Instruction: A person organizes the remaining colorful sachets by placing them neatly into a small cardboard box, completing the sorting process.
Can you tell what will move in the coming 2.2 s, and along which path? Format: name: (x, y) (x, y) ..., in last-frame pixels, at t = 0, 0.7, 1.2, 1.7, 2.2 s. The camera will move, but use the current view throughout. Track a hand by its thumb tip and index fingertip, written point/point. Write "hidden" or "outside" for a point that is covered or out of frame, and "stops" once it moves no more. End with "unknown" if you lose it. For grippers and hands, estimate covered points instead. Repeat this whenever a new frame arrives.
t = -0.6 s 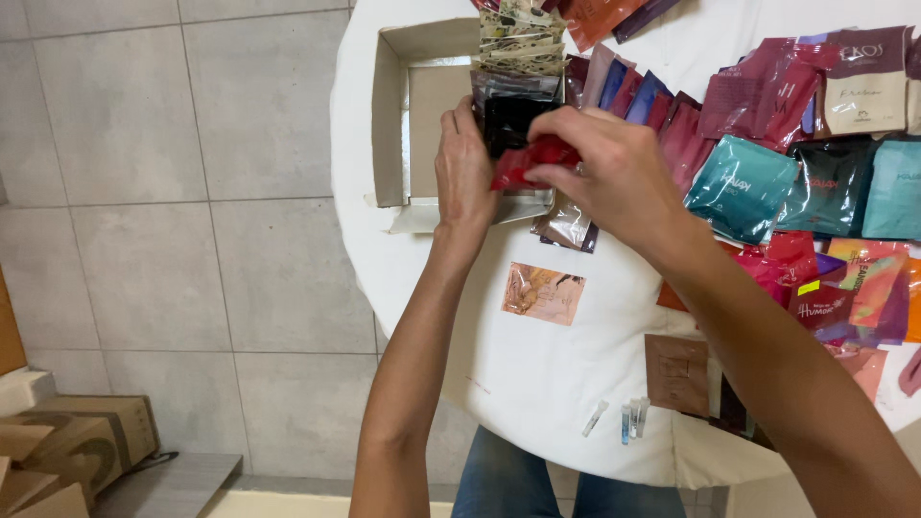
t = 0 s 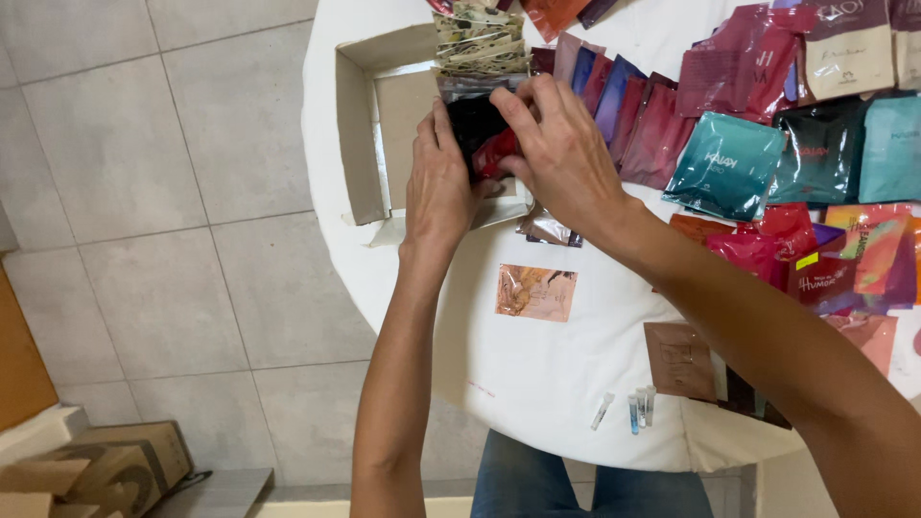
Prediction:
bunch of red sachets: (495, 152) (498, 164) (470, 162) (491, 149) (491, 149)
bunch of brown and purple sachets: (550, 230) (603, 226) (502, 176) (507, 172) (499, 168)
stack of dark and green sachets: (755, 401) (755, 401) (755, 401) (755, 401) (814, 368)
left hand: (501, 185)/(438, 101) (510, 181)/(442, 94) (474, 205)/(448, 91) (521, 209)/(442, 117) (529, 192)/(456, 111)
right hand: (506, 160)/(507, 97) (584, 236)/(618, 209) (509, 180)/(503, 155) (523, 201)/(533, 142) (782, 362)/(845, 351)

